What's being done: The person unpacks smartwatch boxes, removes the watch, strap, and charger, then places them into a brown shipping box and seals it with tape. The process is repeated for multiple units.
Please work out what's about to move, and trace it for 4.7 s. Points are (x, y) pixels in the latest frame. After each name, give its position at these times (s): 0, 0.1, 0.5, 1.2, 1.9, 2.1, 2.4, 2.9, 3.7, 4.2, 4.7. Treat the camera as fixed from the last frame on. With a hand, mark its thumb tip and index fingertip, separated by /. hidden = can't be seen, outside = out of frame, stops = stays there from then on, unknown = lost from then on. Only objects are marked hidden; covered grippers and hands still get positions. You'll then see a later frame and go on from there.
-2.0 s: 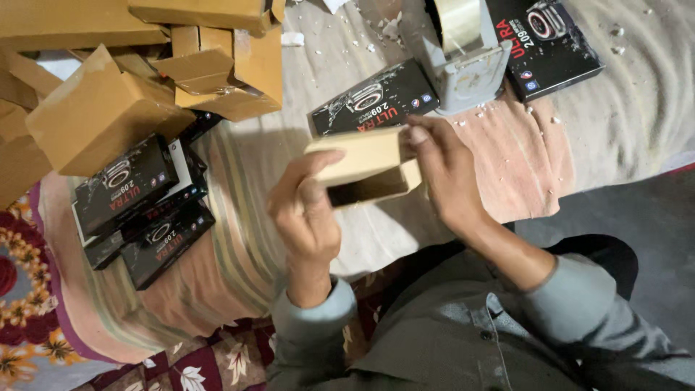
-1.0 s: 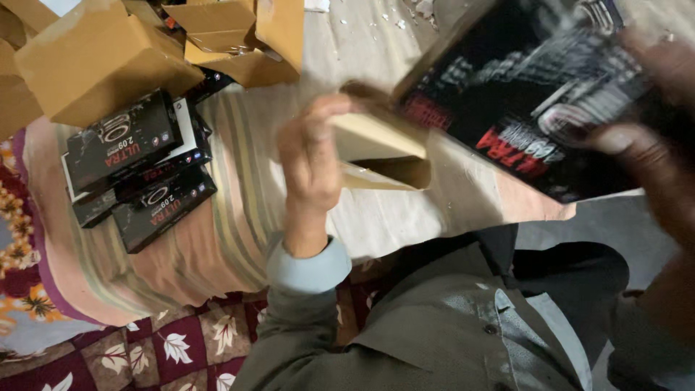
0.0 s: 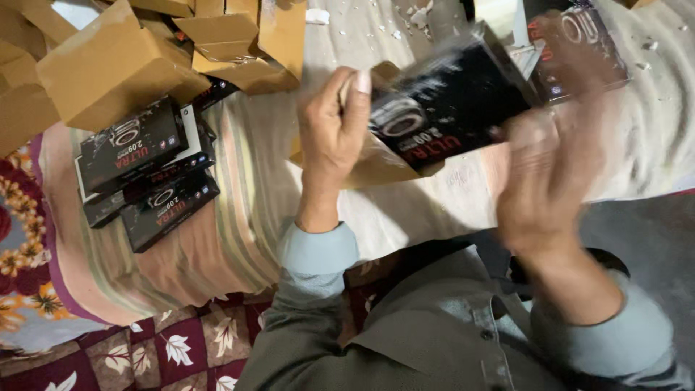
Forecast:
small brown shipping box: (367, 163) (374, 148) (386, 122) (423, 140) (412, 132) (414, 133) (419, 129) (422, 127) (415, 148) (429, 89) (385, 103)
black smartwatch box: (451, 103) (378, 127) (392, 112) (421, 114) (409, 110) (415, 108) (419, 104) hidden hidden hidden hidden
left hand: (365, 77)/(371, 86) (353, 74)/(363, 74) (335, 86)/(333, 60) (410, 124)/(381, 106) (396, 103)/(373, 93) (386, 102)/(377, 102) (374, 105)/(369, 87) (385, 95)/(390, 91) (482, 185)/(388, 123) (476, 130)/(431, 70) (471, 113)/(459, 52)
right hand: (482, 111)/(493, 42) (410, 166)/(410, 105) (410, 159)/(442, 95) (456, 137)/(488, 84) (440, 124)/(467, 95) (443, 115)/(463, 101) (473, 91)/(470, 67) (466, 99)/(458, 92) (475, 176)/(448, 145) (575, 107)/(554, 89) (533, 13)/(541, 26)

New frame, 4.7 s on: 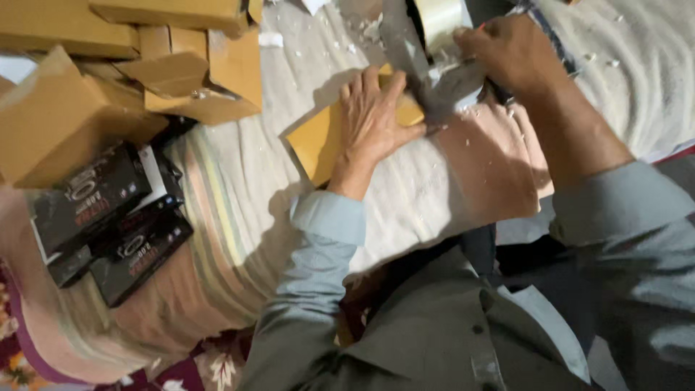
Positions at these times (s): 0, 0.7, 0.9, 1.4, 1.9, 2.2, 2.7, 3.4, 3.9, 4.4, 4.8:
small brown shipping box: (342, 128) (343, 136) (342, 135) (339, 136) (336, 138) (331, 167) (325, 180) (329, 181) (330, 174) (333, 152) (361, 130)
strip of clear tape: hidden (444, 71) (449, 89) (445, 109) (448, 124) (422, 179) (372, 184) (387, 183) (382, 173) (364, 136) (356, 89)
left hand: (425, 128)/(404, 72) (439, 99)/(404, 82) (430, 95)/(401, 76) (429, 105)/(397, 79) (422, 143)/(397, 91) (396, 209)/(400, 152) (402, 216)/(337, 159) (404, 209)/(361, 162) (393, 210)/(347, 134) (349, 196)/(319, 114) (389, 162)/(293, 108)
right hand: (463, 32)/(474, 41) (454, 50)/(463, 72) (461, 68)/(463, 88) (456, 88)/(460, 106) (449, 108)/(453, 124) (433, 171)/(441, 187) (381, 184)/(396, 190) (385, 180)/(413, 167) (422, 200)/(429, 203) (379, 184)/(384, 158) (369, 128)/(393, 67)

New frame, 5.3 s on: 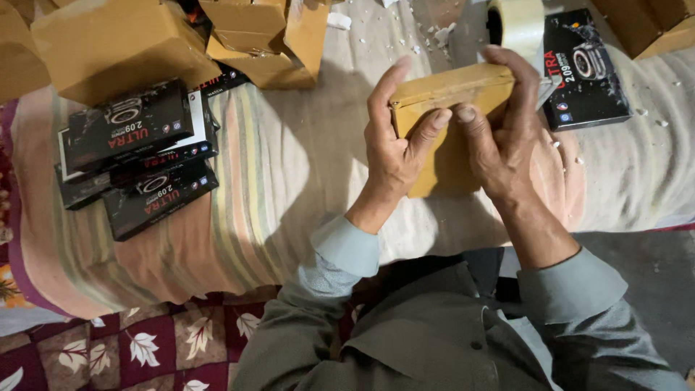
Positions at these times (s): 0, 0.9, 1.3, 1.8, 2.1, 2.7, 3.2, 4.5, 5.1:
small brown shipping box: (451, 128) (444, 122) (444, 150) (460, 165) (472, 141) (498, 155) (398, 157) (395, 180) (390, 118)
left hand: (448, 117)/(401, 64) (431, 107)/(404, 112) (437, 126)/(420, 128) (468, 134)/(444, 127) (446, 129)/(456, 94) (423, 101)/(439, 117) (401, 145)/(347, 117) (340, 184)/(329, 177) (381, 116)/(351, 83)
right hand: (457, 103)/(498, 54) (456, 98)/(488, 100) (455, 122)/(465, 126) (503, 141)/(488, 131) (460, 174)/(506, 148) (536, 156)/(577, 128) (422, 125)/(450, 92) (443, 193)/(446, 173) (389, 111)/(420, 74)

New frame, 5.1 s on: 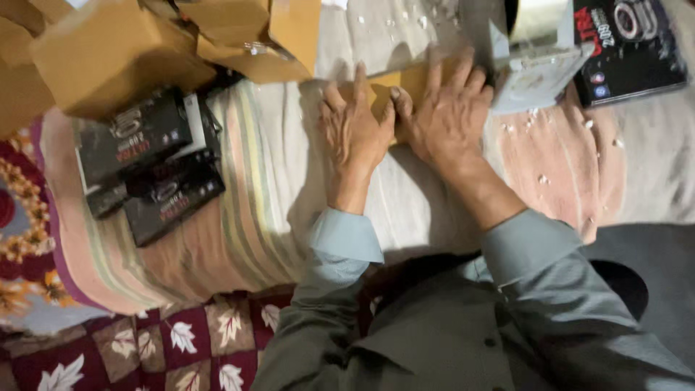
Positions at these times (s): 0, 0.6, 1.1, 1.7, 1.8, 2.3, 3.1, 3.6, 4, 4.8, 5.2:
left hand: (390, 103)/(356, 68) (372, 101)/(359, 72) (376, 102)/(371, 79) (409, 137)/(384, 80) (399, 152)/(384, 88) (389, 148)/(391, 95) (388, 94)/(379, 69) (385, 88)/(373, 70) (386, 90)/(375, 72) (381, 93)/(374, 77) (380, 91)/(373, 76)
right hand: (398, 97)/(433, 52) (411, 84)/(431, 58) (409, 90)/(419, 71) (396, 133)/(416, 58) (399, 152)/(413, 66) (413, 141)/(407, 73) (395, 88)/(418, 68) (405, 93)/(418, 67) (407, 89)/(420, 64) (417, 91)/(426, 69) (417, 89)/(421, 66)

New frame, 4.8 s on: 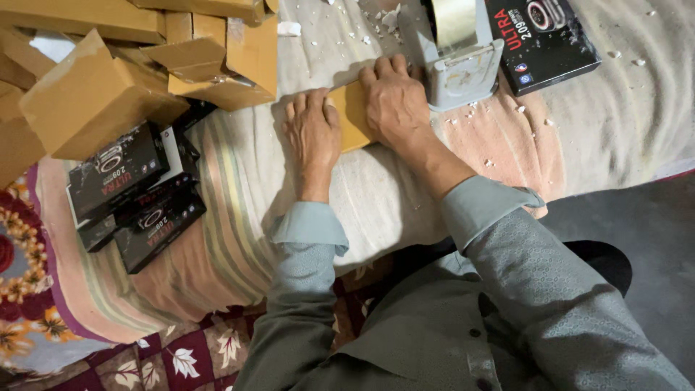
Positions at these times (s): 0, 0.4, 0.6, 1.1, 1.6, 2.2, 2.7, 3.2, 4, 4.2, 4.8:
small brown shipping box: (354, 115) (351, 116) (352, 114) (351, 116) (353, 114) (374, 126) outside hidden hidden hidden hidden
black smartwatch box: (543, 39) (543, 39) (543, 39) (543, 39) (543, 39) (543, 39) (543, 39) (537, 21) (314, 123) (311, 104) (323, 90)
white plastic tray: hidden hidden hidden hidden hidden hidden hidden hidden (340, 118) (334, 105) (383, 89)
left hand: (333, 104)/(326, 90) (332, 102)/(325, 90) (331, 100)/(325, 89) (333, 101)/(324, 92) (318, 106)/(291, 97) (266, 119)/(289, 105) (320, 113)/(320, 115) (318, 115)/(318, 116) (320, 116)/(317, 113) (323, 109)/(315, 110) (336, 101)/(332, 103)
right hand: (364, 99)/(369, 78) (364, 97)/(365, 76) (362, 98)/(364, 72) (362, 97)/(363, 81) (360, 128)/(371, 75) (442, 122)/(437, 128) outside (527, 74)/(589, 13) (370, 138)/(364, 130) (343, 135)/(356, 113) (401, 94)/(408, 87)

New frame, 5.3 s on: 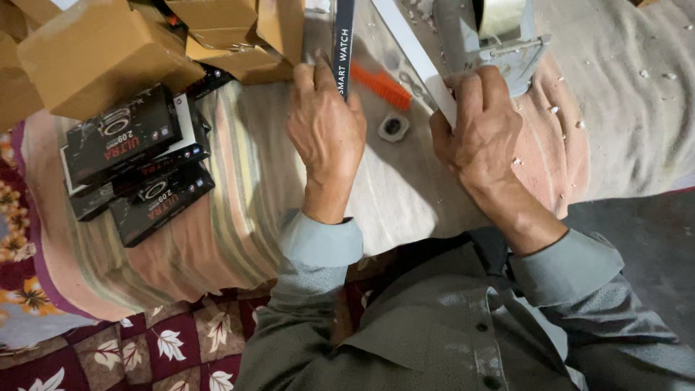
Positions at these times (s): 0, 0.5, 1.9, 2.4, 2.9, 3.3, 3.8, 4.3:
black smartwatch box: (341, 54) (337, 71) (324, 105) stops
white plastic tray: (415, 56) (486, 67) (309, 105) (328, 121) (394, 105) stops
smartwatch body: (393, 127) (393, 127) (393, 127) (404, 124) (432, 89) (425, 73) (439, 87) (446, 90)
left hand: (349, 99)/(319, 64) (347, 121)/(319, 96) (300, 94)/(298, 93) (311, 102)/(313, 112) (381, 87)/(383, 83) (377, 90)/(381, 78) (376, 86)/(382, 75) (378, 89)/(383, 82)
right hand: (446, 105)/(455, 80) (532, 101)/(541, 91) (464, 108)/(457, 95) (398, 137)/(415, 82) (425, 106)/(443, 61) (427, 87)/(427, 76) (442, 91)/(441, 80) (433, 100)/(452, 73)

